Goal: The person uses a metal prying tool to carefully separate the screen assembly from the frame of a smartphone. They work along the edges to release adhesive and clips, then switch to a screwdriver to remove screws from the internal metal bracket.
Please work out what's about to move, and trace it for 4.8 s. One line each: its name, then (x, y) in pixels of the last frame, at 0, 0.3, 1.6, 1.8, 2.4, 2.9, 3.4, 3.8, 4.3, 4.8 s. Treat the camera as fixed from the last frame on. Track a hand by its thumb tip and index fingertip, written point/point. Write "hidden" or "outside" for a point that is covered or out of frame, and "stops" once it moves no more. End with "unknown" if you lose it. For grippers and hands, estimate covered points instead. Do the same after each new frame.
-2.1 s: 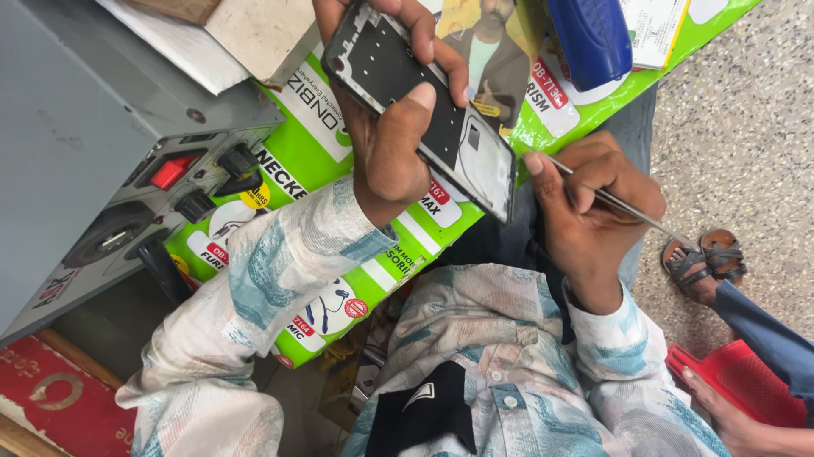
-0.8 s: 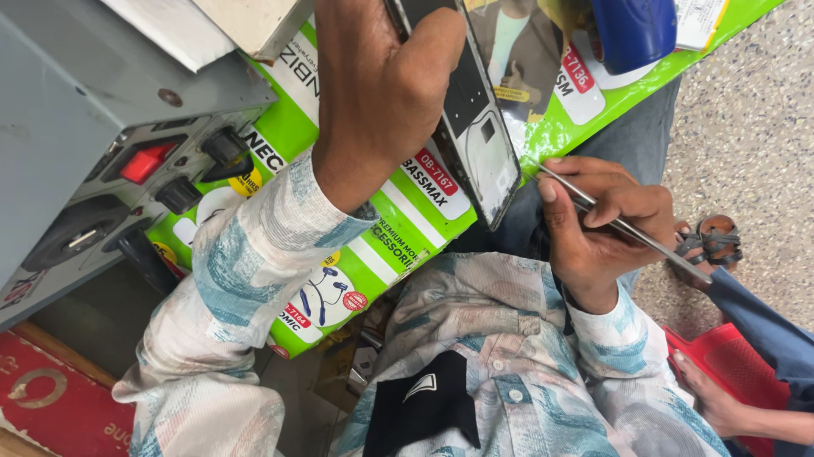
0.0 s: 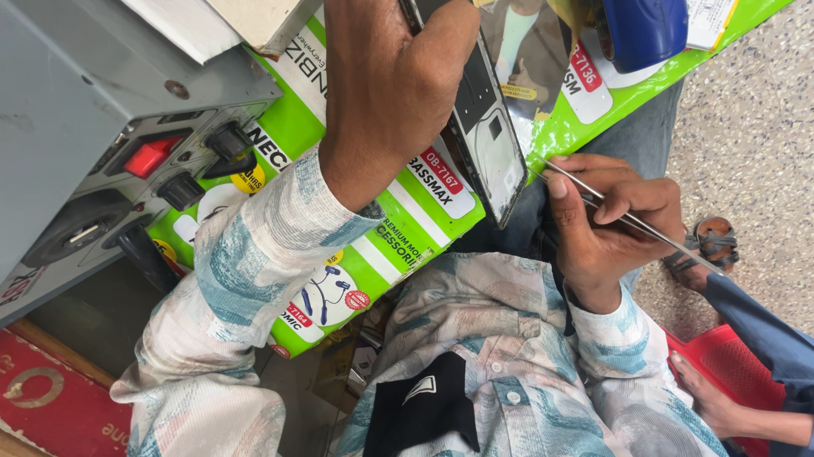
black smartphone frame: (468, 94) (469, 93) (474, 106) (476, 114) (474, 108) (474, 116) (475, 112) (472, 106) (475, 117) (473, 116)
metal tweezers (prying tool): (632, 218) (628, 221) (591, 219) (608, 239) (593, 212) (591, 220) (581, 191) (587, 176) (581, 202) (581, 177)
left hand: (445, 16)/(432, 43) (446, 19)/(437, 47) (464, 27)/(456, 17) (466, 36)/(448, 21) (461, 49)/(459, 2) (459, 43)/outside (459, 43)/outside (461, 44)/outside stops
right hand: (559, 176)/(611, 197) (553, 172)/(604, 199) (531, 157)/(566, 209) (532, 169)/(571, 222) (524, 155)/(562, 209) (523, 149)/(558, 208) (519, 134)/(555, 196) (517, 125)/(555, 186) (511, 106)/(546, 171) (504, 101)/(544, 165)

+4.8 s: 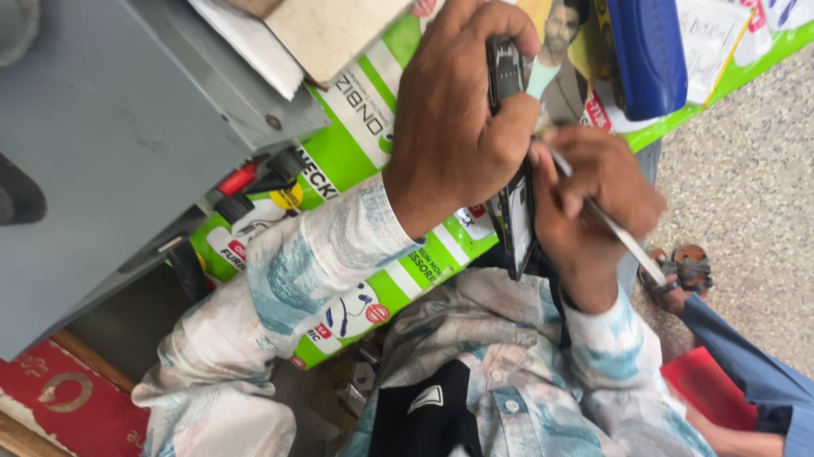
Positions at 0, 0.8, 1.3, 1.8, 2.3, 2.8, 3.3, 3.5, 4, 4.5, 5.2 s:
metal tweezers (prying tool): (600, 213) (599, 209) (594, 185) (610, 273) (601, 228) (620, 269) (638, 280) (619, 286) (634, 260) (620, 273) (625, 269)
left hand: (509, 90)/(514, 50) (511, 97)/(518, 48) (517, 99)/(522, 47) (512, 95)/(524, 53) (507, 97)/(522, 52) (503, 97)/(514, 50) (508, 99)/(493, 86) (507, 100)/(495, 87) (497, 97)/(482, 100) (497, 91)/(484, 97) (496, 89)/(489, 104)
right hand: (533, 141)/(567, 200) (536, 128)/(565, 188) (537, 123)/(568, 178) (542, 193)/(575, 250) (535, 167)/(574, 228) (534, 213)/(583, 263) (592, 244)/(631, 252) (571, 240)/(598, 254) (577, 223)/(617, 235) (562, 229)/(597, 248) (561, 225)/(590, 249)

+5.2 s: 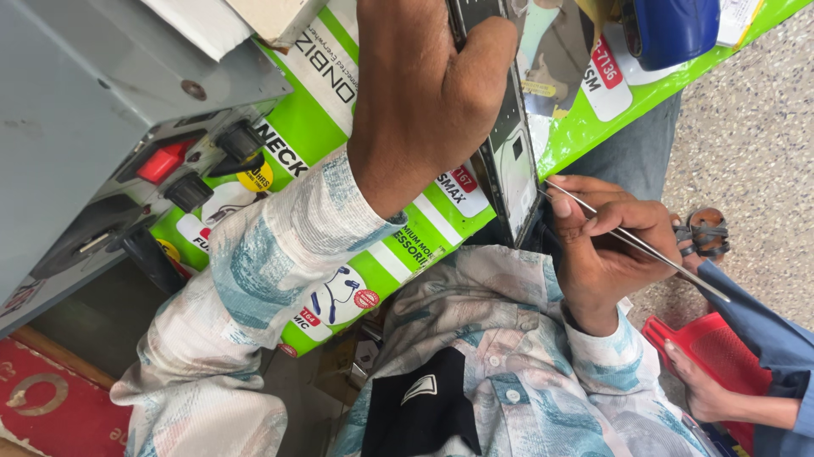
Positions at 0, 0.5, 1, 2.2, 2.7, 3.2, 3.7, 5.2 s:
black smartphone frame: (502, 112) (501, 111) (504, 113) (501, 100) (506, 106) (500, 100) (499, 99) (502, 93)
metal tweezers (prying tool): (636, 241) (631, 246) (635, 242) (632, 219) (645, 252) (635, 234) (637, 220) (647, 230)
left hand: (477, 32)/(468, 51) (481, 27)/(468, 44) (481, 34)/(464, 45) (486, 23)/outside (485, 17)/outside (479, 18)/outside (475, 13)/outside (473, 40)/(454, 34)
right hand: (563, 194)/(595, 220) (558, 194)/(589, 223) (555, 186)/(585, 221) (547, 167)/(579, 214) (552, 166)/(587, 222) (546, 170)/(585, 227) (539, 128)/(580, 183) (606, 197)/(634, 201)

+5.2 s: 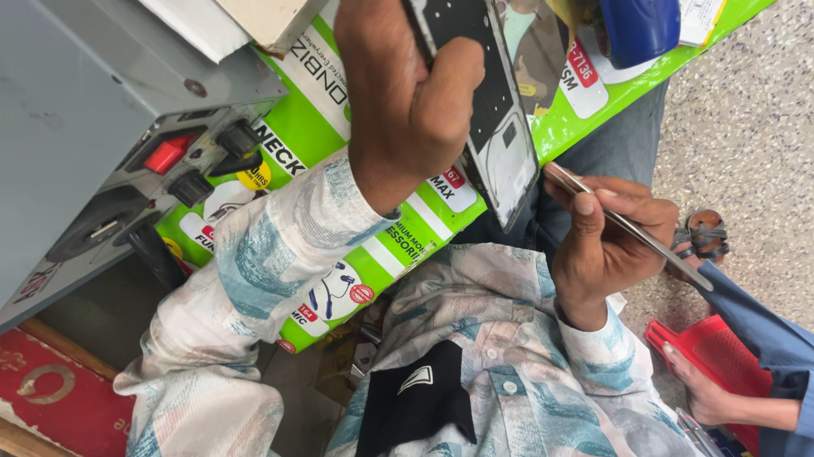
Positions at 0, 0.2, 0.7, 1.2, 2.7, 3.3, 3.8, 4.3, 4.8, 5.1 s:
black smartphone frame: (481, 96) (481, 92) (482, 91) (482, 87) (496, 114) (491, 121) (490, 115) (492, 120) (493, 128) (496, 138)
metal tweezers (prying tool): (628, 226) (627, 224) (620, 223) (622, 220) (627, 222) (624, 202) (623, 205) (629, 170) (636, 164) (637, 164)
left hand: (452, 49)/(435, 43) (451, 47)/(431, 37) (451, 47)/(427, 50) (449, 41)/(431, 49) (476, 49)/(455, 60) (481, 53)/(467, 52) (471, 40)/(448, 53) (478, 54)/(462, 40) (489, 60)/(497, 11) (496, 63)/(501, 16)
right hand: (589, 195)/(616, 199) (582, 189)/(612, 194) (569, 181)/(598, 189) (567, 178)/(597, 186) (578, 197)/(603, 201) (558, 178)/(584, 188) (559, 173)/(582, 180) (560, 159)/(582, 167) (555, 140)/(579, 150) (555, 130)/(579, 142)

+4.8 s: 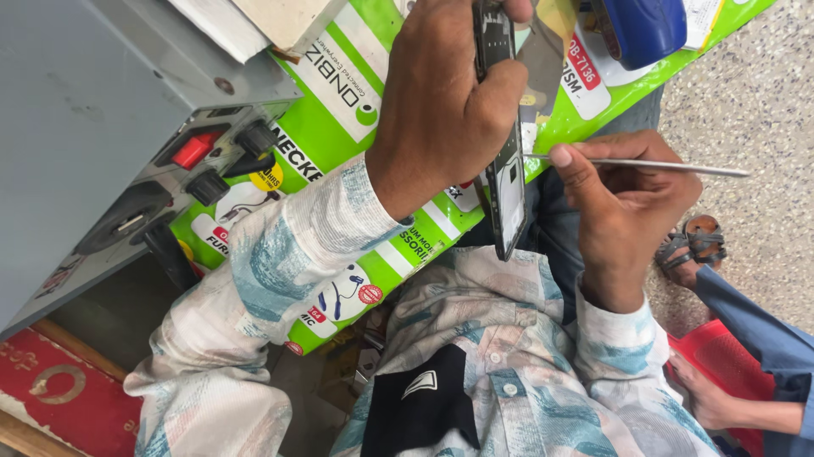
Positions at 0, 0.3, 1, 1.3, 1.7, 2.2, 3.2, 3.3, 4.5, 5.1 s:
black smartphone frame: (501, 127) (504, 137) (504, 161) (505, 159) (502, 160) (501, 158) (507, 143) (506, 144) (501, 141) (497, 140)
metal tweezers (prying tool): (636, 164) (636, 163) (642, 148) (647, 140) (650, 132) (634, 157) (630, 179) (634, 175) (610, 217) (605, 220)
left hand: (497, 64)/(506, 17) (504, 66)/(509, 23) (526, 102)/(540, 57) (523, 101)/(541, 53) (525, 99)/(540, 52) (519, 98)/(537, 50) (521, 75)/(535, 24) (517, 81)/(528, 31) (508, 72)/(501, 58) (496, 75)/(491, 60)
right hand: (557, 141)/(581, 151) (557, 133)/(581, 144) (570, 121)/(590, 134) (572, 116)/(598, 122) (569, 121)/(592, 125) (553, 139)/(576, 146) (540, 173)/(560, 173) (546, 169)/(566, 170) (542, 206)/(568, 214) (544, 206)/(566, 210)

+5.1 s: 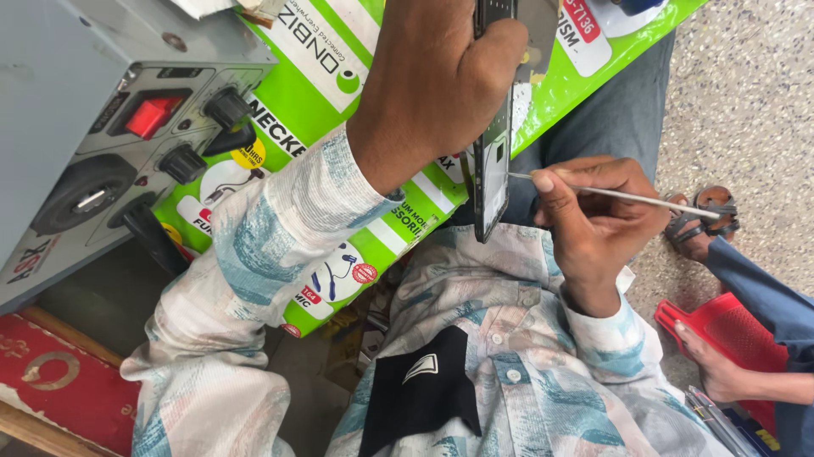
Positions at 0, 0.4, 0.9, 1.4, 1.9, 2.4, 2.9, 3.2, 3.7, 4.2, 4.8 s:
black smartphone frame: (495, 109) (493, 102) (493, 102) (492, 104) (481, 60) (517, 59) (544, 135) (539, 105) (559, 91) (558, 81) (541, 66)
metal tweezers (prying tool): (613, 194) (620, 178) (619, 167) (625, 178) (622, 149) (630, 143) (643, 155) (604, 175) (586, 194) (600, 186) (576, 190)
left hand: (492, 35)/(486, 19) (502, 22)/(500, 36) (489, 28)/(482, 11) (487, 35)/(478, 43) (462, 49)/(472, 4) (501, 87)/outside (512, 179)/(619, 138) (492, 153)/(591, 110) (523, 167)/(630, 108) (494, 121)/(591, 93) (490, 132)/(568, 95)
right hand: (547, 180)/(571, 185) (547, 179)/(572, 189) (548, 162)/(568, 173) (552, 171)/(576, 175) (541, 115)/(571, 119) (552, 112)/(570, 126) (565, 119)/(588, 127) (558, 131)/(580, 144) (546, 146)/(568, 151) (537, 142)/(563, 169) (527, 150)/(546, 175)

